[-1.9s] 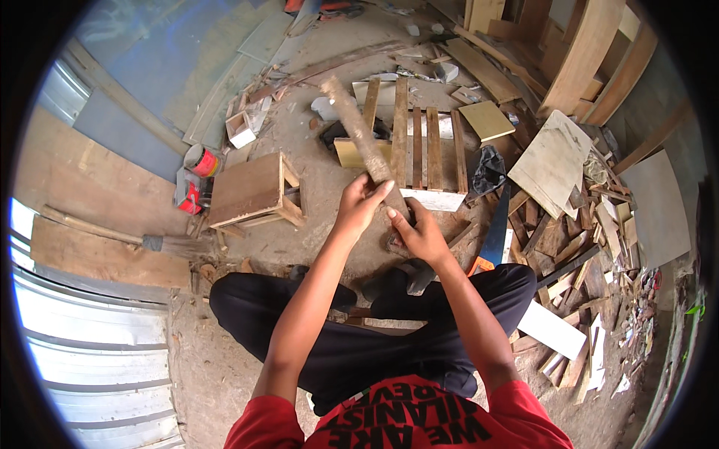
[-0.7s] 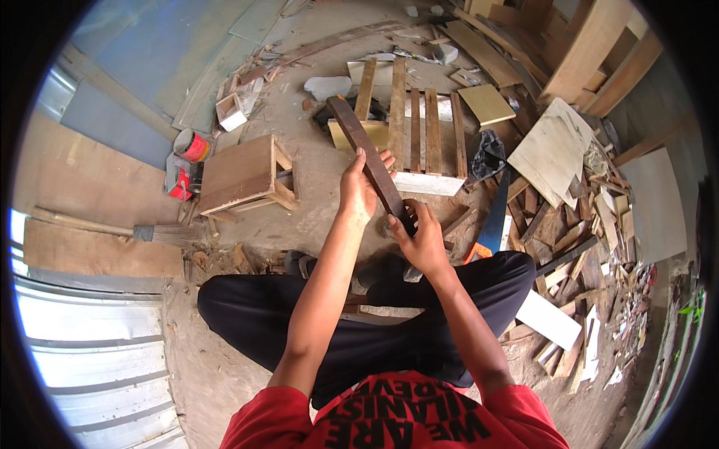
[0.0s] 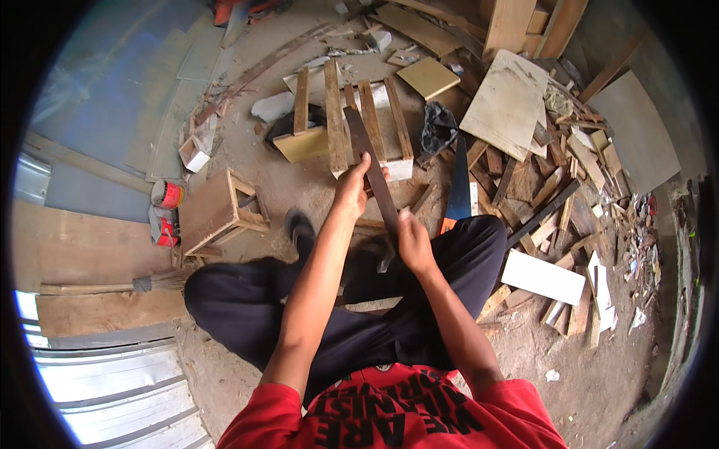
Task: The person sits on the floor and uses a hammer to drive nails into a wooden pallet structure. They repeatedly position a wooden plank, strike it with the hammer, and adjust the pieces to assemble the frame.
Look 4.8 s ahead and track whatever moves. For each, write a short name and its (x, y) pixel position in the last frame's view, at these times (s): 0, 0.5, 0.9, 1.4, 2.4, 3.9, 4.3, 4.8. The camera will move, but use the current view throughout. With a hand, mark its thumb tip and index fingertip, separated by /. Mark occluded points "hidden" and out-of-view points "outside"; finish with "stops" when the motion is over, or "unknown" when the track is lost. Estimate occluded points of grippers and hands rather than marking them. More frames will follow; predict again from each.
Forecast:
dark-faced wooden plank: (374, 177) (394, 175) (418, 188) (418, 195) (387, 153) stops
left hand: (366, 153)/(377, 164) (373, 148)/(387, 157) (384, 154)/(360, 140) (386, 166)/(350, 150) (383, 198)/(361, 180) (394, 207)/(388, 185) (394, 176)/(379, 162) (401, 168)/(388, 145)
right hand: (399, 215)/(395, 216) (410, 216)/(410, 211) (433, 230)/(428, 226) (432, 236)/(425, 232) (394, 182)/(400, 181) (404, 194)/(405, 189) (428, 223)/(435, 225) (426, 235)/(435, 230)

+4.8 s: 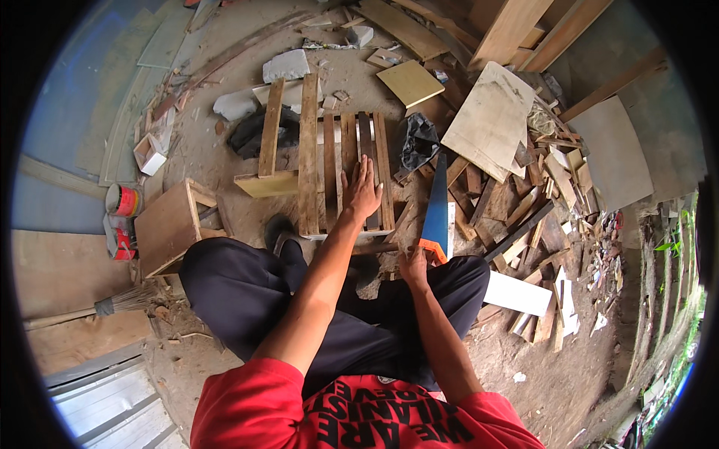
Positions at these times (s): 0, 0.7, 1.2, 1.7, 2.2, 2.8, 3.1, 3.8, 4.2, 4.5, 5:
left hand: (380, 185)/(368, 159) (379, 184)/(367, 159) (376, 152)/(361, 136) (385, 160)/(368, 140) (343, 182)/(331, 169) (377, 209)/(357, 181) (375, 207)/(356, 179) (375, 202)/(359, 192) (357, 189)/(361, 185) (362, 189)/(367, 187) (358, 194)/(350, 184)
right hand: (401, 253)/(410, 248) (399, 254)/(408, 248) (398, 253)/(408, 248) (400, 256)/(409, 249) (411, 242)/(417, 243) (404, 247)/(412, 242) (402, 247)/(411, 243) (404, 249)/(414, 245) (399, 246)/(409, 243) stops

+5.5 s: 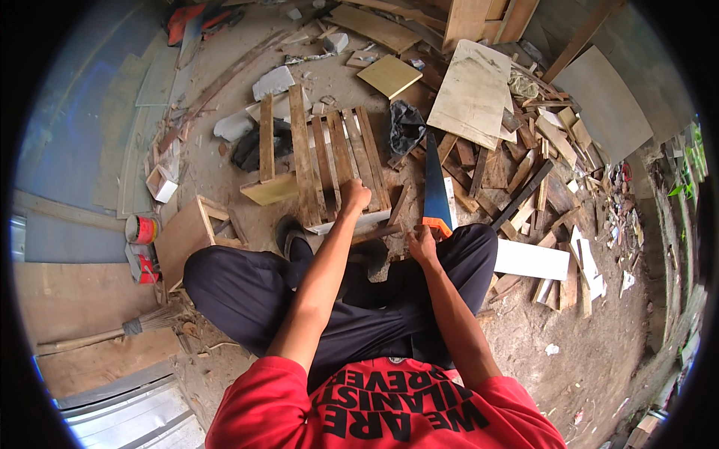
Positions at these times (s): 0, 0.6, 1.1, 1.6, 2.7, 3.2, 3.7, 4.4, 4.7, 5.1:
left hand: (366, 191)/(360, 184) (378, 211)/(370, 184) (375, 212)/(371, 188) (377, 212)/(363, 186) (381, 219)/(370, 193) (374, 215)/(366, 190) (374, 213)/(367, 188) (332, 196)/(325, 206) (338, 189)/(328, 177) (351, 185)/(340, 171)
right hand: (407, 230)/(416, 226) (404, 228)/(413, 224) (404, 228)/(413, 225) (399, 209)/(403, 205) (366, 166)/(370, 161) (415, 219)/(418, 219) (408, 224)/(412, 222) (404, 216)/(407, 224) (408, 221)/(411, 225) (419, 176)/(424, 176)

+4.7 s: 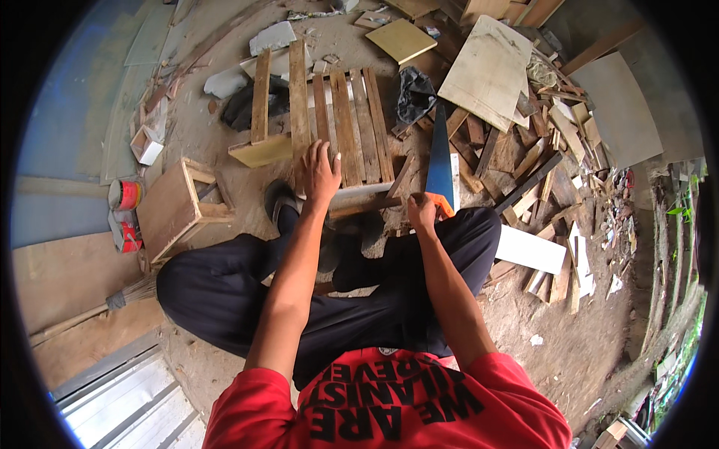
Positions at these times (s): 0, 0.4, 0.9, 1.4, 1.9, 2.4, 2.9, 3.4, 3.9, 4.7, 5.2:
small metal nail: hidden hidden hidden hidden hidden (421, 89) (437, 123) (390, 181) (382, 194) (370, 173) (370, 175)
left hand: (338, 155)/(327, 142) (352, 151)/(341, 135) (349, 157)/(339, 140) (350, 156)/(339, 139) (351, 156)/(341, 140) (350, 155)/(339, 138) (363, 147)/(359, 137) (389, 185)/(394, 178) (379, 198)/(379, 193) (356, 189)/(352, 166) (361, 192)/(355, 169)
right hand: (409, 195)/(412, 198) (425, 149)/(431, 149) (420, 109)/(421, 105) (416, 118)/(413, 111) (414, 111)/(414, 105) (429, 93)/(425, 90) (450, 123)/(444, 125) (399, 181)/(392, 185) (386, 195)/(389, 193) (373, 176)/(371, 171) (374, 179)/(372, 173)

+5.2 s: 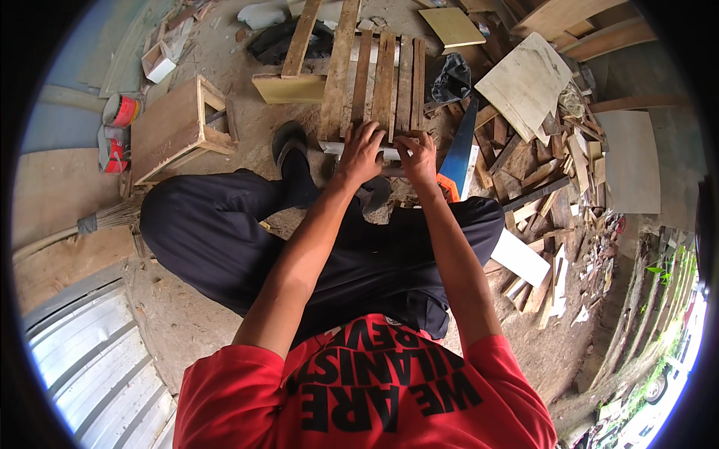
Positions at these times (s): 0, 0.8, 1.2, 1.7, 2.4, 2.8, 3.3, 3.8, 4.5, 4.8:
black plastic bag: (449, 79) (449, 79) (449, 79) (449, 79) (449, 79) (449, 79) (436, 78) stops
small metal nail: (395, 140) (403, 136) (402, 136) (425, 137) hidden hidden hidden hidden hidden hidden
left hand: (380, 154)/(382, 130) (392, 147)/(403, 136) (393, 147)/(401, 134) (394, 151)/(400, 130) (390, 117)/(380, 100) (384, 121)/(378, 106) stops
right hand: (398, 144)/(398, 138) (411, 139)/(411, 136) (408, 139)/(408, 136) (426, 140)/(426, 139) (443, 134)/(440, 138) (455, 93)/(461, 92) (417, 104)/(417, 93) (430, 93)/(427, 86) (439, 93)/(440, 91) (447, 86)/(443, 89)

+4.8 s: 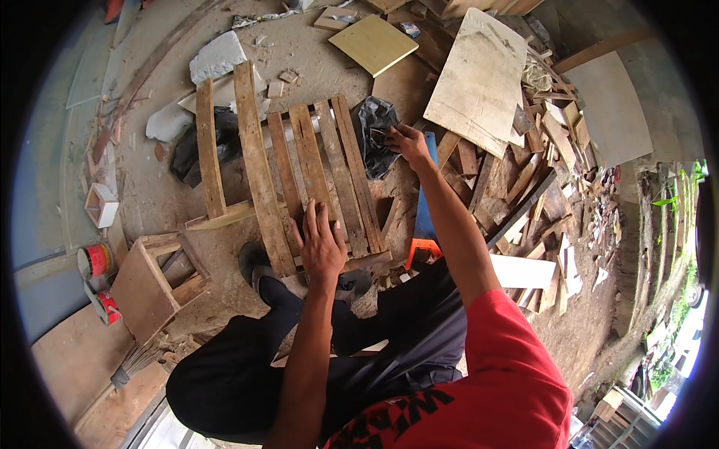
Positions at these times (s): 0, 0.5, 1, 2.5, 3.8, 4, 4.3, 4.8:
wooden-handled hammer: (362, 262) (362, 262) (362, 262) (362, 262) (362, 262) (362, 262) (362, 262) (343, 260)
small metal nail: hidden hidden hidden (384, 140) (355, 280) (348, 283) (282, 270) (287, 261)
left hand: (335, 223)/(323, 205) (334, 223)/(321, 206) (334, 224)/(322, 205) (334, 224)/(321, 205) (352, 287)/(350, 277) (346, 286)/(345, 279) (286, 268)/(283, 264) (289, 263)/(278, 254)
right hand: (392, 127)/(388, 130) (390, 129)/(387, 132) (389, 132)/(388, 135) (384, 153)/(393, 136) (355, 279)/(355, 282) (353, 277)/(353, 283) (353, 269)/(357, 259) (368, 256)/(364, 247)

